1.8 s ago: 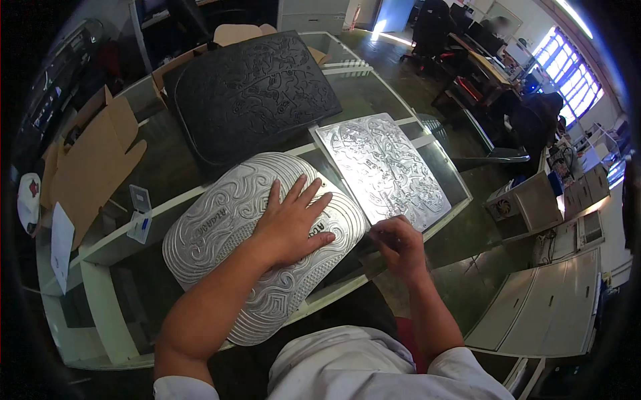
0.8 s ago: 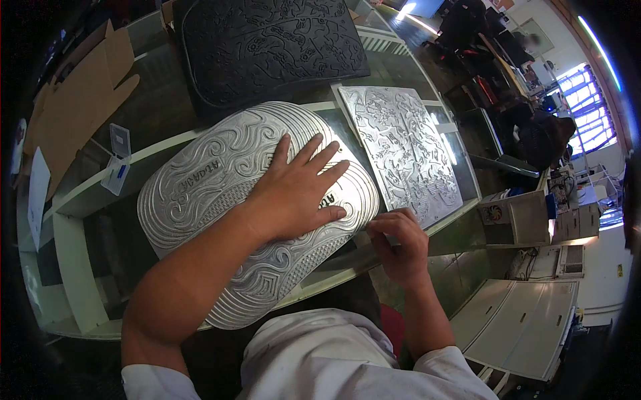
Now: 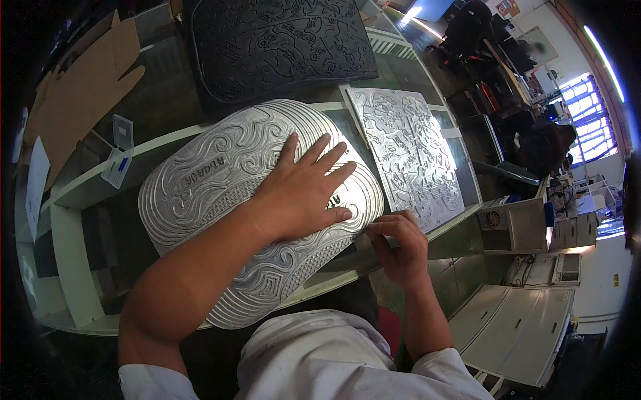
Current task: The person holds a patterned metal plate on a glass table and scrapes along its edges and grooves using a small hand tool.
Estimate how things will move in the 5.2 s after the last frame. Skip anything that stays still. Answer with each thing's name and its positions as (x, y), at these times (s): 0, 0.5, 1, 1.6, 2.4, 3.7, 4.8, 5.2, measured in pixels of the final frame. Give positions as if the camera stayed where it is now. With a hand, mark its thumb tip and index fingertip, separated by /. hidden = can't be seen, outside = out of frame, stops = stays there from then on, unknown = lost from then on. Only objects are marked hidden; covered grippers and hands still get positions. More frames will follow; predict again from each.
small thin metal scraping tool: (366, 229) (369, 231) (364, 228) (367, 216) (363, 228) (367, 211) hidden hidden
right hand: (373, 234)/(374, 229) (375, 239)/(376, 232) (371, 234)/(372, 227) (374, 227)/(376, 219) (368, 234)/(371, 226) (375, 225)/(371, 203) (411, 208)/(411, 197) (402, 208)/(401, 192)

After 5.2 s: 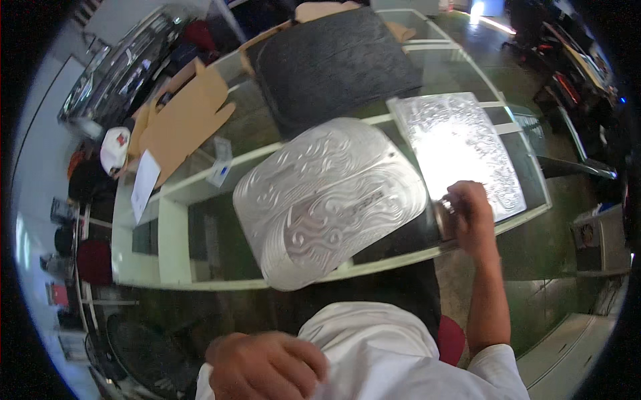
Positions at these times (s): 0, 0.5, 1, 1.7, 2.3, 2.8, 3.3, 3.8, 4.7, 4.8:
right hand: (457, 208)/(450, 190) (453, 203)/(448, 187) (398, 193)/(389, 184) (388, 311)/(385, 301) (395, 297)/(388, 289) (392, 197)/(392, 183) (401, 194)/(398, 189) (410, 189)/(409, 187) (414, 185)/(414, 177) (410, 187)/(411, 179)

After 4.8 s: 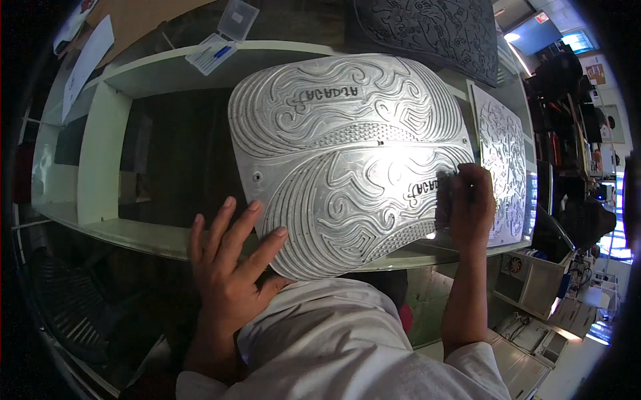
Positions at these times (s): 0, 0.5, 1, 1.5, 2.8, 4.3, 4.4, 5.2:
left hand: (294, 278)/(280, 236) (286, 273)/(276, 233) (294, 275)/(271, 230) (292, 274)/(271, 231) (288, 274)/(272, 232) (282, 284)/(268, 249) (287, 291)/(270, 245) (356, 280)/(398, 197)
right hand: (455, 179)/(459, 171) (451, 180)/(456, 172) (449, 179)/(451, 170) (461, 195)/(462, 186) (383, 264)/(393, 269) (378, 257)/(390, 264) (378, 257)/(391, 261) (373, 262)/(387, 264)

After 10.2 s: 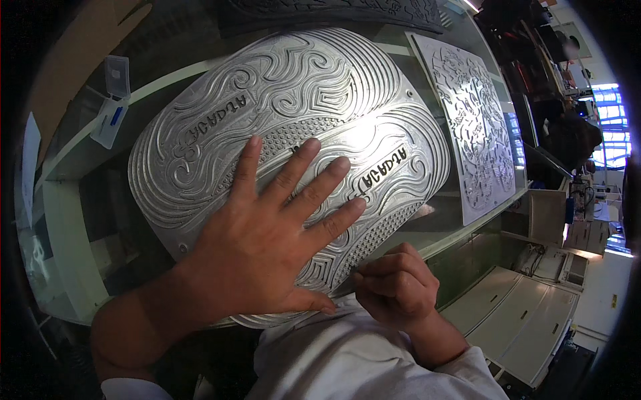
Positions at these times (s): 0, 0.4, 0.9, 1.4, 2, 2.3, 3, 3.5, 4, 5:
small thin metal scraping tool: (355, 269) (355, 265) (358, 269) (355, 267) (358, 260) (361, 268) (367, 253) (366, 252) (359, 257) (358, 258)
right hand: (355, 286)/(363, 278) (354, 280)/(363, 275) (357, 276)/(372, 282) (355, 280)/(365, 279) (354, 269)/(372, 278) (361, 280)/(375, 278) (379, 266)/(374, 253) (374, 260)/(375, 249) (365, 266)/(369, 254) (359, 260)/(372, 256)

